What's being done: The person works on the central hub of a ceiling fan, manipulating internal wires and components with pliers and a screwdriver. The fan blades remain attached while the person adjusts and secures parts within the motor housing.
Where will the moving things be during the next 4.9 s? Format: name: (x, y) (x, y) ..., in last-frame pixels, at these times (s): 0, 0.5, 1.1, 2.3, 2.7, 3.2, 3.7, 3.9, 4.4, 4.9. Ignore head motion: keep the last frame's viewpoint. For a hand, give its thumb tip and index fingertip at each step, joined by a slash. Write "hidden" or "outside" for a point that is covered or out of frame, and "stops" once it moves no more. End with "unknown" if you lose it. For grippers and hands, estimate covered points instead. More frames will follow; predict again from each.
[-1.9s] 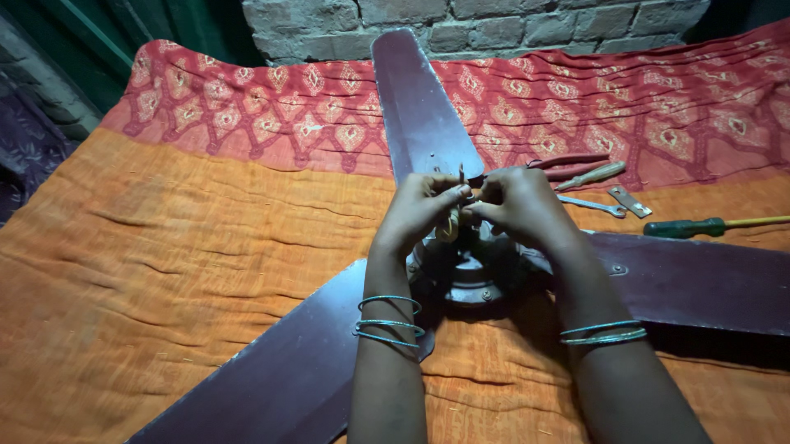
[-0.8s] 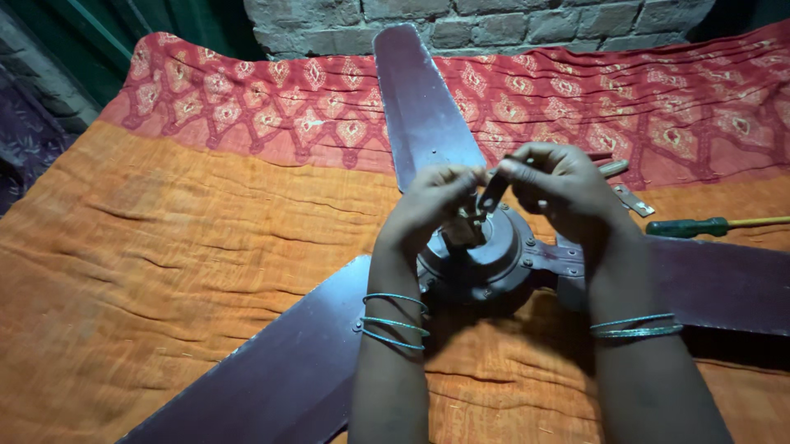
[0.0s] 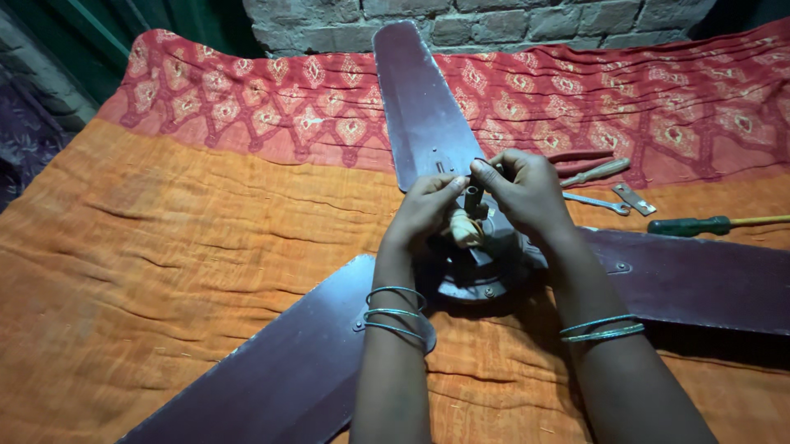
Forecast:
flat metal strip with holes: (479, 180) (478, 183) (496, 172) (492, 181) (491, 183) (501, 181) (494, 173) (479, 177) (467, 199) (452, 172)
white capacitor with wires: (463, 227) (467, 231) (476, 229) (455, 220) (464, 222) (479, 225) (489, 218) stops
left hand: (462, 181)/(476, 191) (460, 229)/(469, 193) (487, 248)/(463, 227) (467, 245)/(454, 219) (481, 250)/(458, 223) (466, 251)/(439, 231) (466, 221)/(443, 221) (468, 191)/(464, 173) (465, 204)/(470, 221) (452, 176)/(462, 176)
right hand: (477, 167)/(481, 177) (482, 164)/(483, 177) (512, 141)/(510, 161) (502, 152)/(500, 168) (499, 154)/(499, 170) (510, 154)/(507, 168) (507, 152)/(503, 160) (484, 165)/(482, 168) (479, 181)/(467, 190) (532, 176)/(522, 169)

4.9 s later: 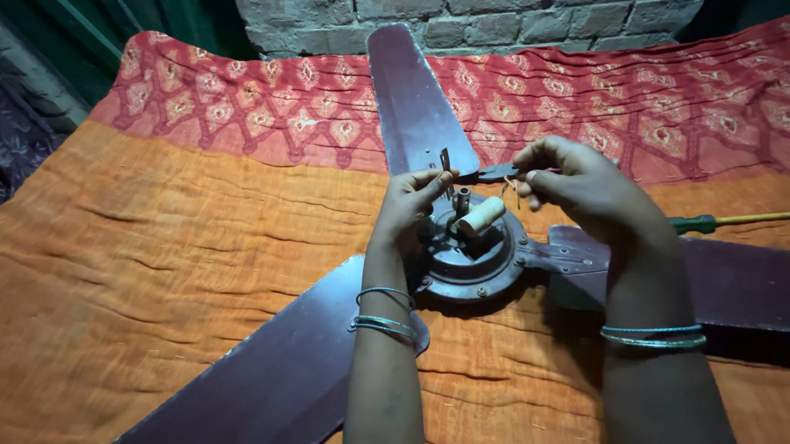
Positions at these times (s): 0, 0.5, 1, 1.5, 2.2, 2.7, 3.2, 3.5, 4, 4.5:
flat metal strip with holes: (447, 174) (457, 179) (456, 178) (456, 178) (462, 179) (461, 181) (466, 184) stops
white capacitor with wires: (481, 216) (478, 219) (474, 221) (470, 223) (473, 225) stops
left hand: (447, 178)/(456, 178) (456, 183)/(467, 182) (453, 183)/(466, 184) (452, 181)/(466, 182) (453, 183)/(471, 183) (452, 183)/(469, 188) (454, 184)/(469, 193) stops
right hand: (525, 178)/(516, 171) (466, 232)/(467, 238) (491, 208)/(483, 206) (479, 213)/(480, 203) (480, 214)/(479, 202) (476, 219)/(475, 211) (470, 218)/(475, 206) (471, 218)/(476, 201) (470, 210)/(480, 176) (471, 206)/(471, 182)

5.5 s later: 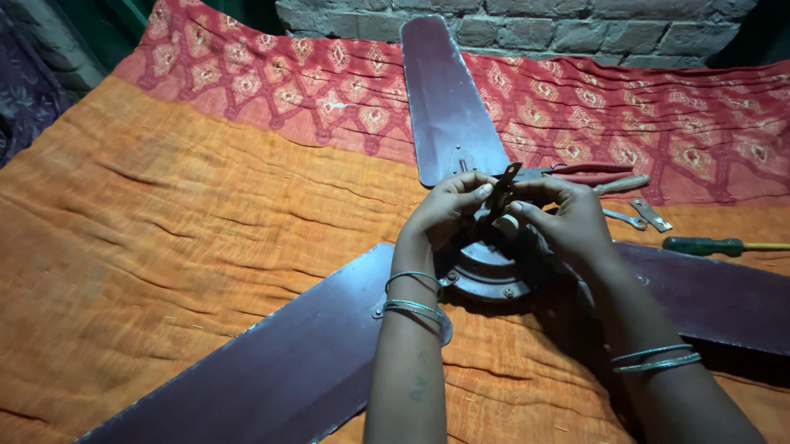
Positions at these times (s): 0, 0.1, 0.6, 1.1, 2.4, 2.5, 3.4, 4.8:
white capacitor with wires: (509, 222) (509, 222) (509, 221) (518, 199) (487, 188) (485, 187) (493, 186) (493, 186)
left hand: (488, 190)/(498, 188) (490, 189)/(500, 187) (493, 188)/(497, 190) (495, 191)/(494, 194) (492, 192)/(493, 201) (479, 188)/(480, 199) (476, 183)/(483, 193) (490, 205)/(489, 201)
right hand: (513, 208)/(512, 188) (514, 206)/(512, 189) (509, 210)/(510, 189) (511, 212)/(525, 181) (502, 197)/(505, 188) stops

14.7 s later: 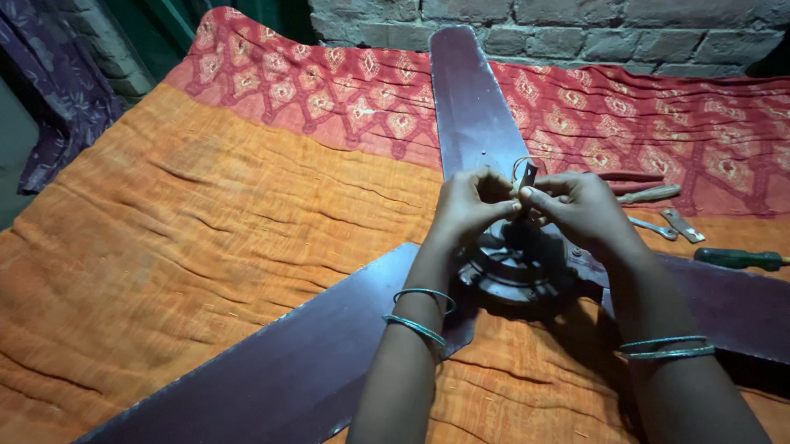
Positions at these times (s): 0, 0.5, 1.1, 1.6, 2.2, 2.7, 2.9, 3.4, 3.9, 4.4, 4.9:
left hand: (520, 205)/(515, 192) (518, 211)/(521, 200) (513, 206)/(517, 195) (515, 205)/(517, 196) (519, 203)/(520, 192) (513, 208)/(515, 193) (510, 201)/(506, 201) (515, 203)/(509, 206) stops

